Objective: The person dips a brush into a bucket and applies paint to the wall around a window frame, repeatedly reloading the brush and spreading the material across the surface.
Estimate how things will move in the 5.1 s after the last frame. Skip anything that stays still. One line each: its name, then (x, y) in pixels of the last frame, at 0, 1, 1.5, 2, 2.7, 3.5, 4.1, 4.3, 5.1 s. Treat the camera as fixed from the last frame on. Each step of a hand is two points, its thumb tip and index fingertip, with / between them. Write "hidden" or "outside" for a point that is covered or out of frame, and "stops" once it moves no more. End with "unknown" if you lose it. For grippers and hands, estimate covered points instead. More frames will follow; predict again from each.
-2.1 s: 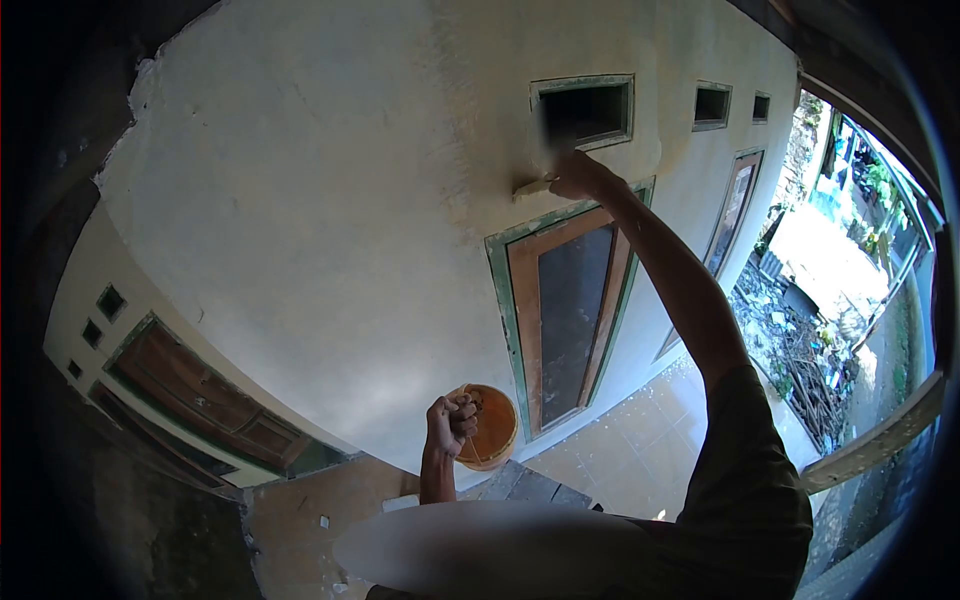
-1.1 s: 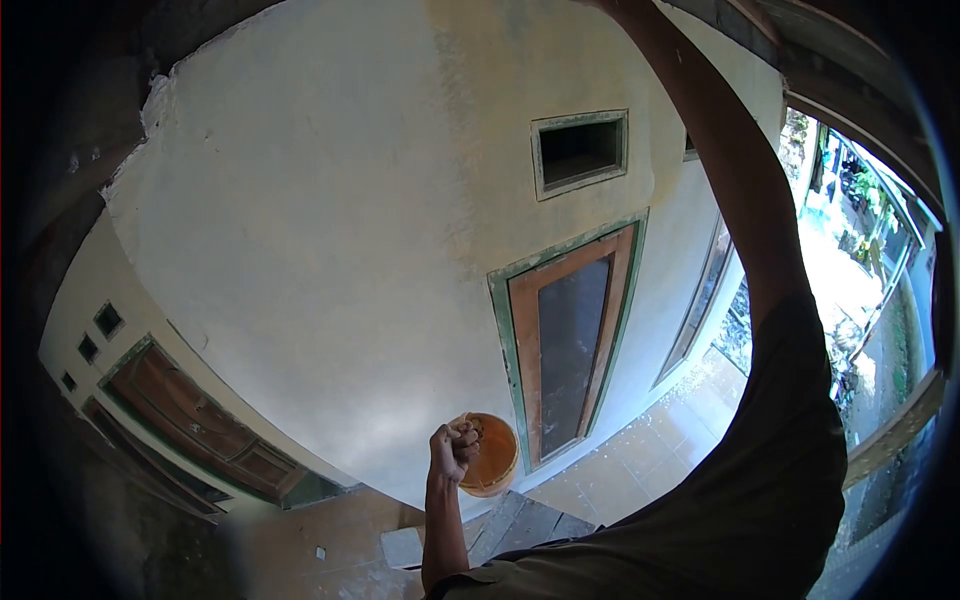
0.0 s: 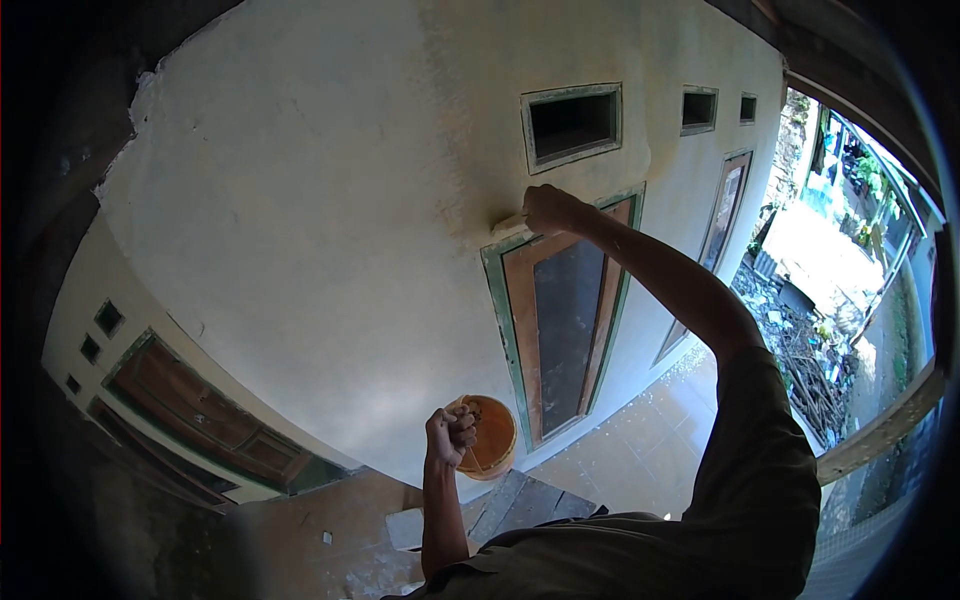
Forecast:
wide paint brush: (510, 225) (531, 281) (543, 317) (506, 420) (492, 421) (496, 437) (505, 429) (509, 421) (498, 287)
small orange paint bucket: (480, 436) (475, 434) (472, 433) (475, 430) (471, 433) (470, 435) (473, 437) (471, 437) (456, 429)

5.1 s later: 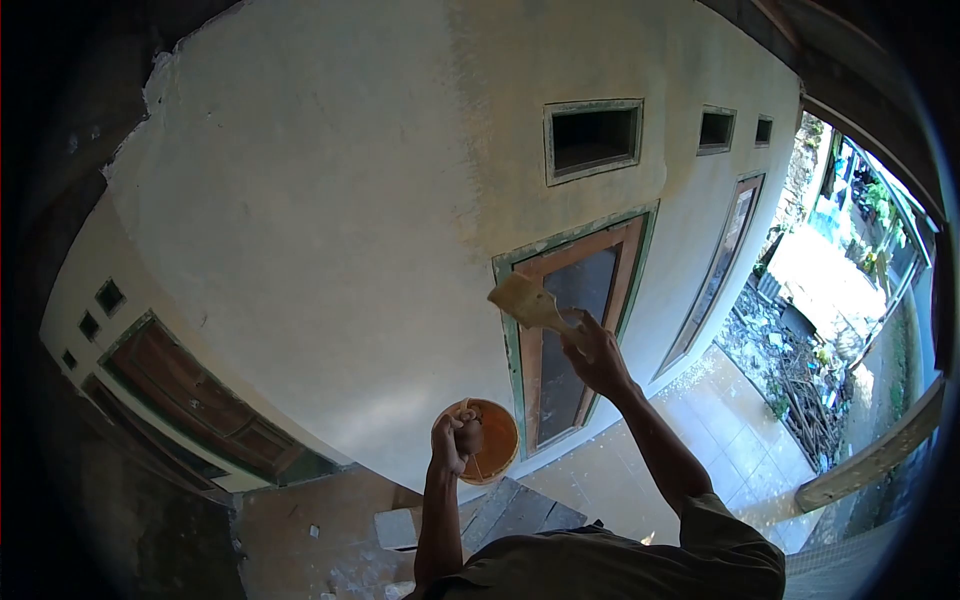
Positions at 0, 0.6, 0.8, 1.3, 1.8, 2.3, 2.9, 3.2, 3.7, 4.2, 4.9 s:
wide paint brush: (531, 304) outside outside outside (504, 40) (525, 220) (533, 253) (523, 188) outside outside outside
small orange paint bucket: (477, 441) (485, 447) (486, 448) (481, 445) (485, 442) (494, 447) (498, 448) (498, 449) (498, 448) (490, 448) (492, 442)
right hand: (566, 342)/(568, 314) (523, 6)/outside outside outside (520, 72)/(528, 68) (543, 249)/(542, 240) (556, 264)/(556, 267) (544, 192)/(550, 194) outside outside (520, 18)/(528, 13)

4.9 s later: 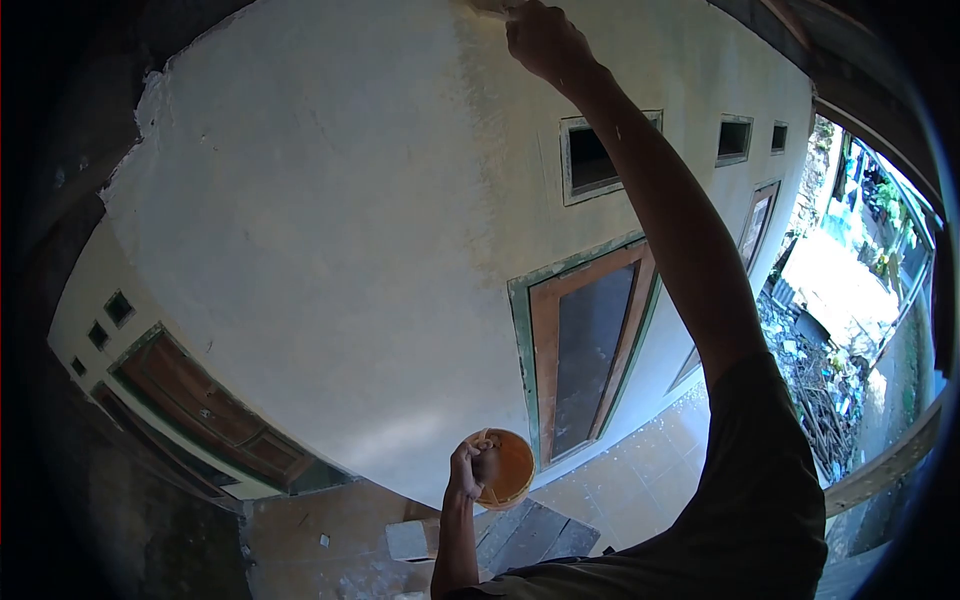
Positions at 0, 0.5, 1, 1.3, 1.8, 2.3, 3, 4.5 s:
wide paint brush: (492, 6) (524, 144) (545, 282) (531, 272) (491, 60) outside (515, 171) hidden
small orange paint bucket: (497, 468) (508, 463) (513, 470) (514, 477) (512, 477) (506, 476) (507, 469) (507, 464)
right hand: (516, 27)/(525, 20) (541, 187)/(537, 173) (565, 312)/(557, 300) (555, 280)/(559, 278) (520, 64)/(526, 58) (502, 19)/(507, 16) (531, 220)/(529, 203) outside

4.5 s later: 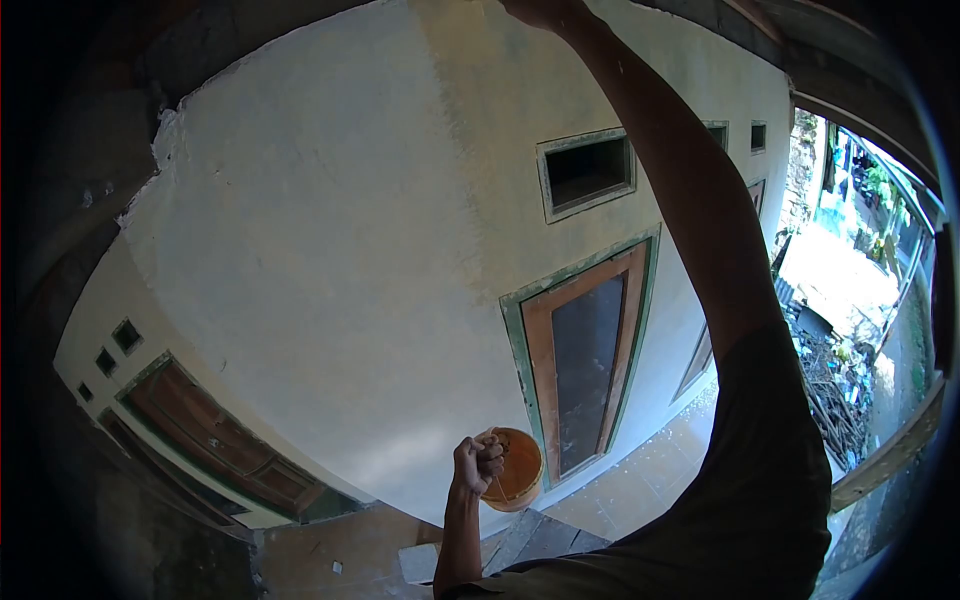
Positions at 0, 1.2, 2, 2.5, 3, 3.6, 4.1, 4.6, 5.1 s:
wide paint brush: hidden (546, 262) (502, 160) (491, 114) (478, 68) (522, 300) (496, 169) (515, 256) (535, 364)
right hand: outside (564, 283)/(566, 280) (523, 138)/(541, 144) unknown

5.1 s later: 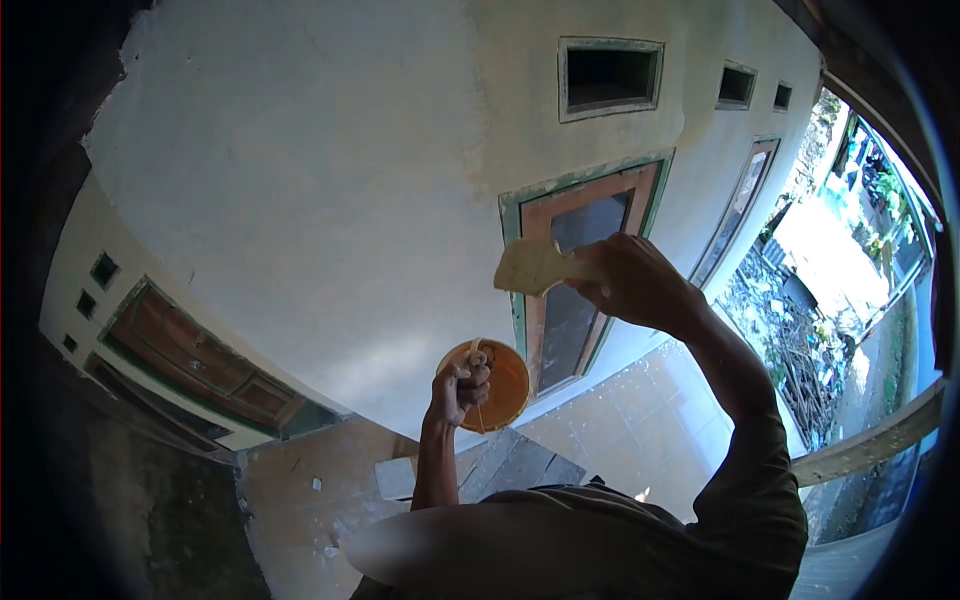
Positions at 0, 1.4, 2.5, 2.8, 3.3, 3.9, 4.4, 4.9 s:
wide paint brush: (537, 267) (536, 363) (510, 349) (512, 351) (512, 354) (534, 368) (542, 372) (540, 375)
small orange paint bucket: (485, 385) (508, 380) (501, 383) stops
left hand: (467, 368)/(477, 364) (489, 355)/(505, 350) (486, 356)/(510, 346) (489, 352)/(502, 357) (484, 357)/(508, 349) (483, 361)/(500, 355) (486, 359)/(493, 356) (485, 355)/(493, 353)
right hand: (577, 281)/(576, 264) (552, 366)/(557, 346) (537, 371)/(532, 352) (534, 366)/(532, 360) (535, 369)/(530, 361) (559, 363)/(556, 347) (575, 367)/(567, 357) (575, 371)/(570, 362)

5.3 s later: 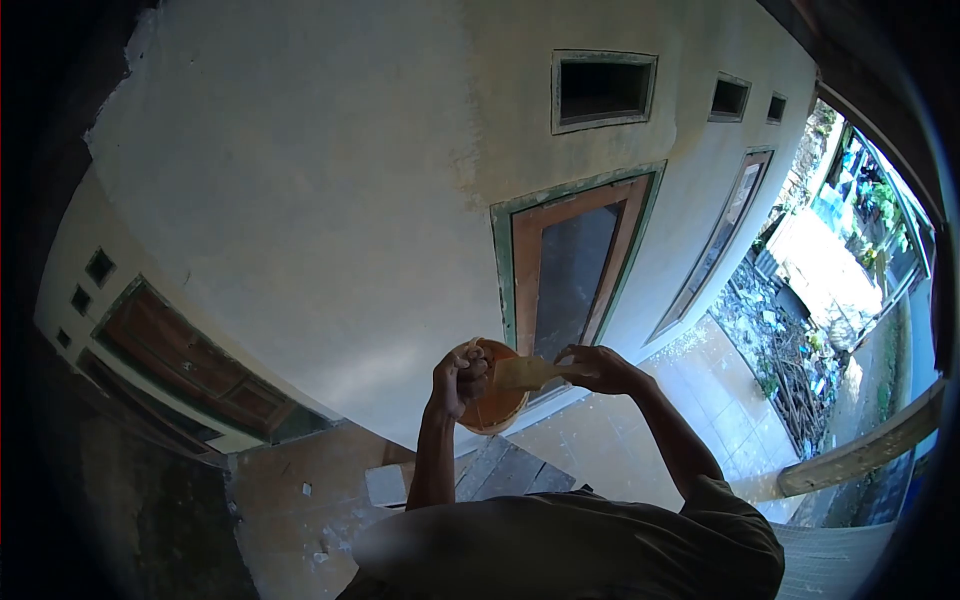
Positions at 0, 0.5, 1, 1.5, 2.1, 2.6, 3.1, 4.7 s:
wide paint brush: (528, 372) (565, 170) outside outside outside (585, 81) outside outside
right hand: (568, 379)/(560, 361) (614, 199)/(604, 169) outside outside outside (620, 76)/(616, 67) outside outside

